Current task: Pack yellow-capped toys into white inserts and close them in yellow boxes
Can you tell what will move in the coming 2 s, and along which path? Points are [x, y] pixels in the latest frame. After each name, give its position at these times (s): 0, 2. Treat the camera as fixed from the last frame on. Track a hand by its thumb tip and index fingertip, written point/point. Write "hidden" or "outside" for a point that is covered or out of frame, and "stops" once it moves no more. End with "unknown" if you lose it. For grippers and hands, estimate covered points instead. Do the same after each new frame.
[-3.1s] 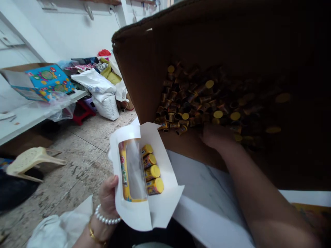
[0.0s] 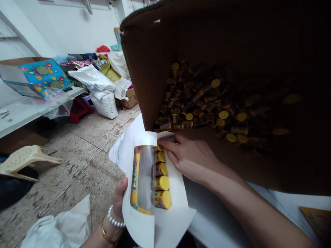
yellow-capped toy tub: [160, 147] [142, 141]

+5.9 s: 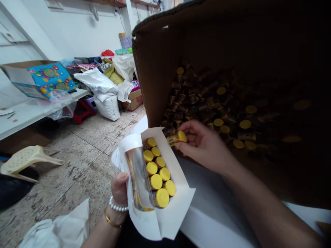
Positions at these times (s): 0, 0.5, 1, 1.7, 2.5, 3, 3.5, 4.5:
windowed yellow and white carton: [153, 180] hidden hidden [151, 172] [139, 175] [146, 184] [138, 175] [137, 179]
yellow-capped toy tub: [150, 143] hidden hidden [144, 143] [135, 144] [139, 147] [132, 148] [134, 147]
yellow-capped toy tub: [164, 174] hidden hidden [160, 172] [150, 174] [157, 182] [154, 176] [154, 177]
yellow-capped toy tub: [176, 138] hidden hidden [149, 140] [143, 142] [147, 145] [140, 145] [141, 145]
yellow-capped toy tub: hidden hidden [197, 145] [145, 189] [130, 196] [139, 209] [138, 205] [141, 208]
yellow-capped toy tub: hidden hidden hidden hidden [184, 139] [166, 166] [145, 170] [140, 193]
right hand: [177, 144]/[178, 135] [182, 133]/[185, 133] [195, 149]/[193, 145] [169, 142]/[169, 138] [184, 138]/[186, 133] [162, 171]/[155, 160] [147, 182]/[137, 172] [141, 198]/[126, 178]

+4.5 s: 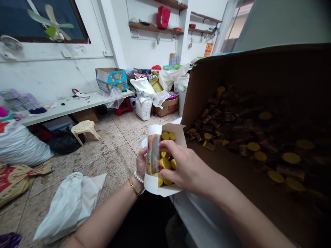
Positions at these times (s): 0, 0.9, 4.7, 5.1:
windowed yellow and white carton: [161, 160] hidden [169, 159] [172, 165]
yellow-capped toy tub: [174, 164] hidden [179, 163] [182, 165]
yellow-capped toy tub: [159, 180] hidden [163, 178] [166, 182]
right hand: [165, 168]/[158, 150] [210, 145]/[209, 142] unknown

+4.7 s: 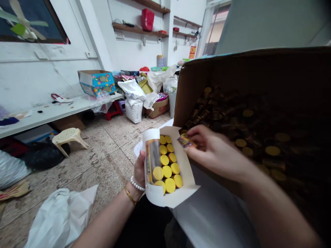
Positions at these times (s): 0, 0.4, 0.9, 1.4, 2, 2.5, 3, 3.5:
windowed yellow and white carton: [164, 165] [168, 172] [166, 169] [167, 169] [168, 177] [168, 167] [171, 173] [159, 167]
yellow-capped toy tub: [175, 168] [178, 170] [177, 170] [178, 171] [180, 176] [181, 173] [183, 169] [171, 172]
yellow-capped toy tub: [160, 187] [163, 192] [160, 191] [161, 191] [162, 197] [172, 187] [172, 193] [151, 193]
yellow-capped toy tub: hidden [160, 160] [158, 158] [160, 158] [160, 167] [166, 162] [165, 167] [149, 162]
left hand: [144, 150]/[164, 146] [146, 153]/[164, 149] [144, 151]/[165, 145] [147, 152]/[165, 147] [148, 153]/[166, 149] [152, 155]/[166, 152] [150, 160]/[163, 152] [137, 151]/[161, 147]

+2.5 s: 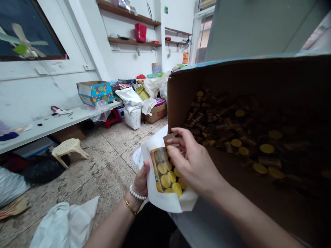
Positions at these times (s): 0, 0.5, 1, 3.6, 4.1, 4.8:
windowed yellow and white carton: [164, 172] [167, 178] [155, 173] hidden [152, 171] [151, 174]
yellow-capped toy tub: [178, 177] [179, 174] [167, 177] hidden [164, 176] [163, 172]
yellow-capped toy tub: hidden hidden [159, 147] hidden [156, 151] [151, 146]
yellow-capped toy tub: [170, 193] [169, 199] [148, 200] hidden [149, 195] [153, 196]
yellow-capped toy tub: [162, 167] [161, 173] [145, 169] hidden [145, 169] [145, 172]
left hand: [148, 162]/[162, 157] [146, 167]/[158, 157] [133, 159]/[156, 152] unknown
right hand: [169, 150]/[164, 137] [177, 141]/[175, 129] [203, 144]/[201, 137] [161, 157]/[160, 157] [197, 145]/[191, 140] [175, 189]/[170, 186]

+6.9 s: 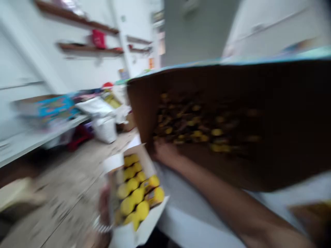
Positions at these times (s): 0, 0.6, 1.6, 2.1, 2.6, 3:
windowed yellow and white carton: [134, 193] [145, 185] [146, 186] [145, 187] [147, 188] [144, 186]
yellow-capped toy tub: [127, 161] [138, 155] [138, 155] [137, 155] [138, 155] [134, 154]
yellow-capped toy tub: [134, 158] [143, 153] hidden hidden [143, 152] [139, 151]
yellow-capped toy tub: [132, 221] [145, 208] [145, 208] [143, 210] [145, 210] [142, 209]
yellow-capped toy tub: [123, 191] [137, 180] [137, 182] [136, 182] [137, 181] [134, 181]
yellow-capped toy tub: [155, 197] [165, 189] [165, 189] [164, 191] [165, 191] [161, 189]
yellow-capped toy tub: [150, 184] [160, 178] [159, 178] [159, 178] [161, 178] [157, 176]
left hand: [110, 183]/[127, 171] [117, 174]/[131, 160] [117, 175]/[136, 162] [119, 176]/[135, 165] [118, 175]/[137, 164] [116, 177]/[134, 164]
right hand: [159, 153]/[158, 148] [152, 167]/[152, 159] [152, 158]/[151, 153] [153, 154]/[155, 149] [146, 158]/[149, 158] [178, 139]/[182, 140]

